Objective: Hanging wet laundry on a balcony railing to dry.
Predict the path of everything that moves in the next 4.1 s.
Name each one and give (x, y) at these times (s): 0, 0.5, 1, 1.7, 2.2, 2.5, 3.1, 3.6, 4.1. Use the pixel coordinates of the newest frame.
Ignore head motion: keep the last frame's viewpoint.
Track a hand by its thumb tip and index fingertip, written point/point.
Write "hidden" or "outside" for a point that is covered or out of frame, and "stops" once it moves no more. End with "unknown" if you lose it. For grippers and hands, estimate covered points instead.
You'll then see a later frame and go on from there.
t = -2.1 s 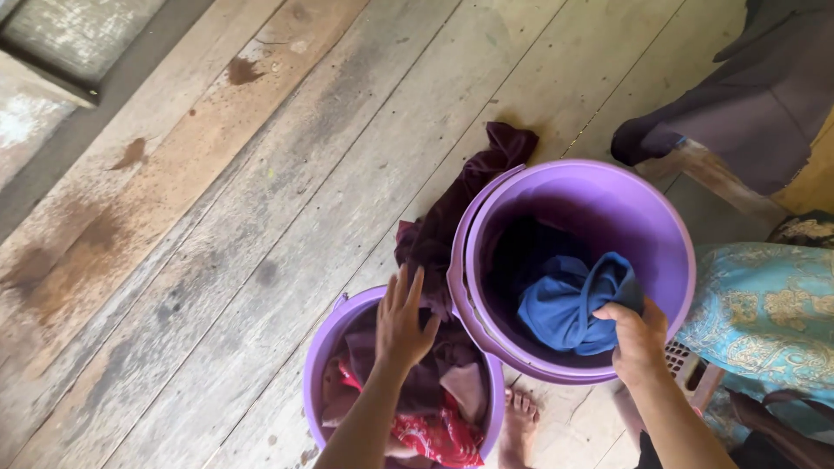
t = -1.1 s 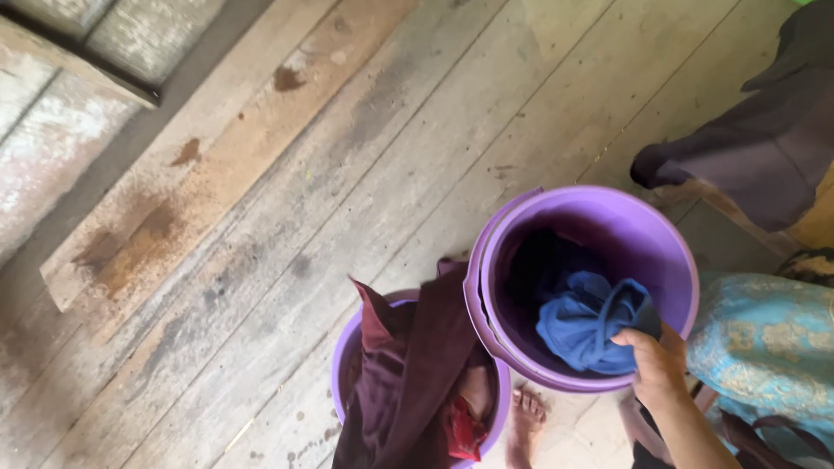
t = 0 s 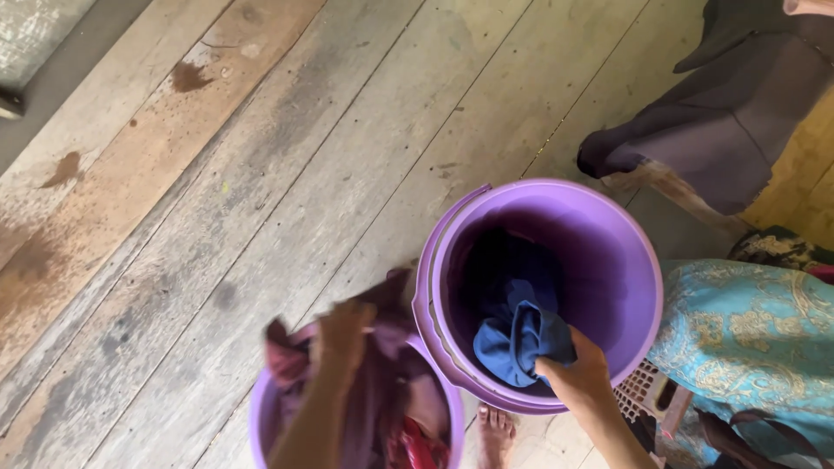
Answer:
blue shirt with white logo: (521, 335) (552, 330) (692, 353) (690, 304) (715, 281) (820, 220) (774, 216) (805, 263) (738, 179)
maroon garment: (365, 365) (332, 390) (239, 464) stops
right hand: (540, 362)/(540, 335) (581, 350)/(584, 317) (762, 343)/(778, 302) (762, 294)/(803, 250) (757, 379)/(790, 259) (675, 315)/(683, 266) (824, 255)/outside outside (711, 305)/outside

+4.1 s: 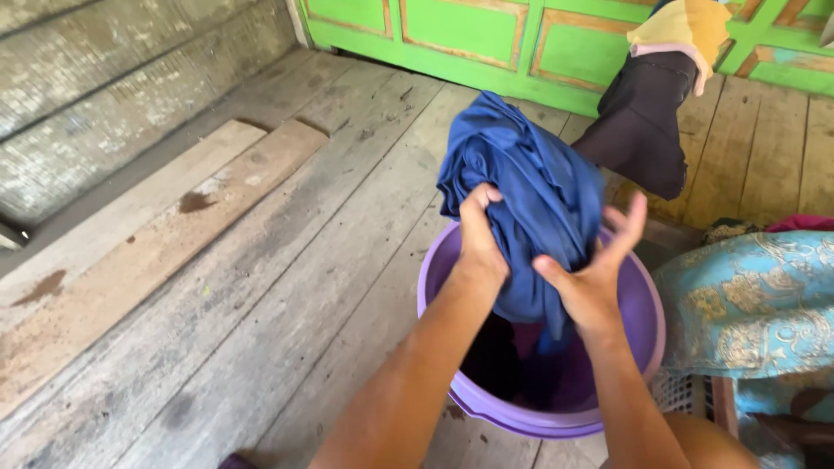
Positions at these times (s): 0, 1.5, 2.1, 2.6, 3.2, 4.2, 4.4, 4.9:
blue shirt with white logo: (524, 202) (511, 183) (519, 183) (495, 181) (560, 183) (538, 151) (533, 129) (556, 144)
left hand: (499, 190)/(524, 183) (487, 176)/(516, 164) (501, 179)/(512, 174) (469, 166)/(497, 149) (544, 209)/(546, 192) (504, 121)/(496, 97) (491, 90)/(506, 88) (510, 117)/(525, 87)
right hand: (525, 265)/(631, 194) (603, 200)/(564, 202) (587, 216)/(565, 212) (495, 274)/(575, 193) (585, 228)/(584, 206) (583, 219)/(552, 214) (623, 212)/(591, 184) (610, 219)/(614, 195)

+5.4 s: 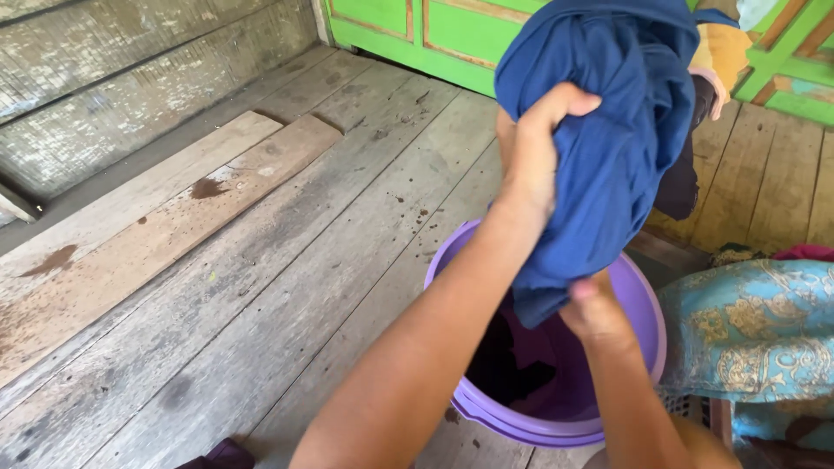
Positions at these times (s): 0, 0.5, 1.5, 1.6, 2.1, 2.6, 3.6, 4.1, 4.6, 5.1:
blue shirt with white logo: (599, 143) (605, 146) (568, 127) (581, 126) (590, 126) (591, 148) (605, 165) (600, 214) (549, 238) (581, 201)
left hand: (577, 94)/(571, 68) (533, 32)/(567, 20) (532, 256)/(516, 212) (539, 265)/(517, 244) (586, 263)/(575, 222) (491, 91)/(516, 78) (544, 128)/(560, 108) (494, 237)/(466, 207) (544, 208)/(522, 171) (548, 173)/(534, 158)
right hand: (579, 292)/(555, 220) (597, 236)/(577, 206) (799, 7)/outside unknown

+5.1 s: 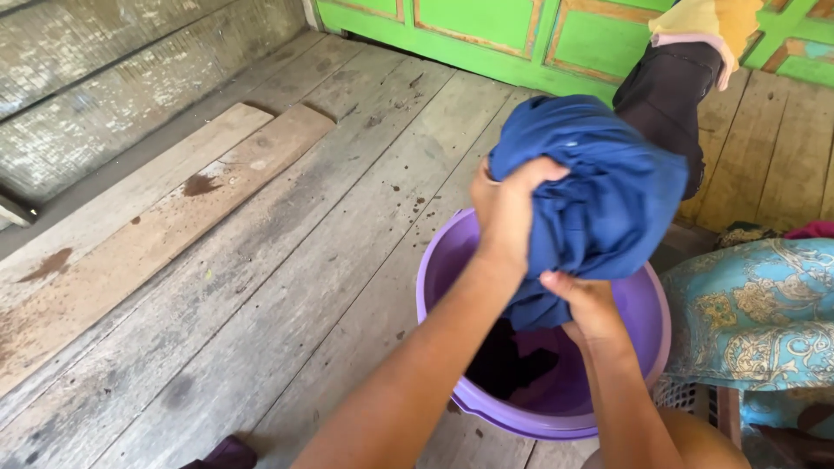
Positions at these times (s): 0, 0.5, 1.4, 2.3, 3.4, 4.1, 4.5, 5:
blue shirt with white logo: (586, 195) (573, 240) (579, 234) (595, 232) (585, 253) (565, 210) (570, 234) (535, 260)
left hand: (552, 168)/(537, 151) (485, 170)/(539, 178) (553, 229)/(545, 208) (586, 223)/(536, 160) (604, 211)/(591, 202) (588, 159)/(548, 144) (534, 181)/(503, 156) (517, 204)/(519, 209)
right hand: (545, 279)/(556, 229) (618, 238)/(575, 217) (623, 219)/(530, 194) (620, 230)/(582, 207) (546, 217)/(572, 191) (659, 248)/(580, 198) (647, 241)/(590, 197) (594, 238)/(544, 214)

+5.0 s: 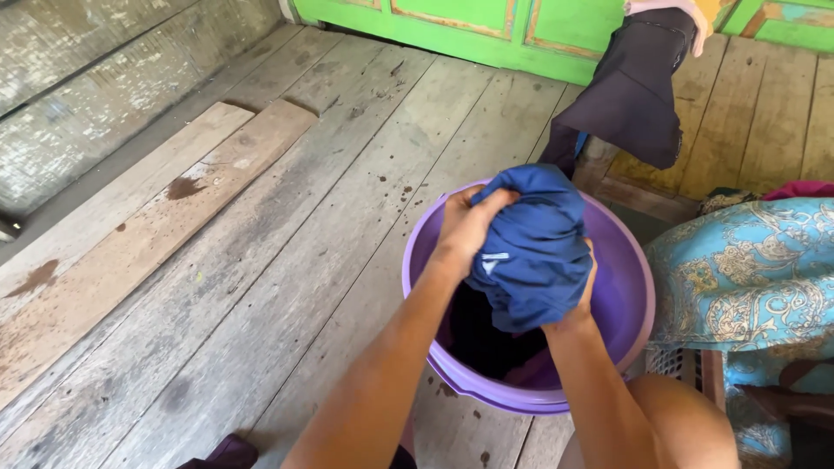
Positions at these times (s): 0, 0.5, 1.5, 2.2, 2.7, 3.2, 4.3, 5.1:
blue shirt with white logo: (532, 248) (535, 253) (533, 241) (532, 251) (529, 259) (537, 220) (538, 234) (518, 237)
left hand: (513, 189)/(515, 195) (506, 185)/(496, 206) (497, 173)/(523, 184) (483, 183)/(492, 197) (503, 183)/(514, 198) (473, 156)/(480, 175) (488, 168)/(473, 197) (459, 179)/(470, 199)
right hand: (593, 224)/(541, 200) (594, 224)/(543, 196) (589, 241)/(539, 221) (592, 217)/(531, 208) (602, 214)/(539, 199) (617, 217)/(558, 186) (559, 228)/(535, 206) (576, 216)/(538, 199)

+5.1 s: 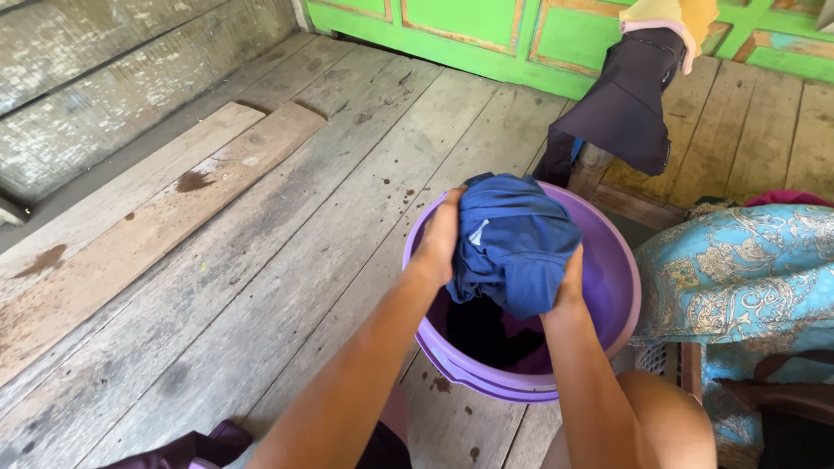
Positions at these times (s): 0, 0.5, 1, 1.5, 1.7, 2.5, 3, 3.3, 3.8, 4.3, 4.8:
blue shirt with white logo: (513, 242) (516, 274) (527, 354) outside outside hidden hidden hidden hidden hidden hidden
left hand: (458, 186)/(468, 206) (448, 227)/(476, 233) (460, 363)/(447, 320) outside unknown
right hand: (569, 223)/(533, 207) (588, 249)/(581, 226) (624, 332)/(606, 298) outside outside unknown

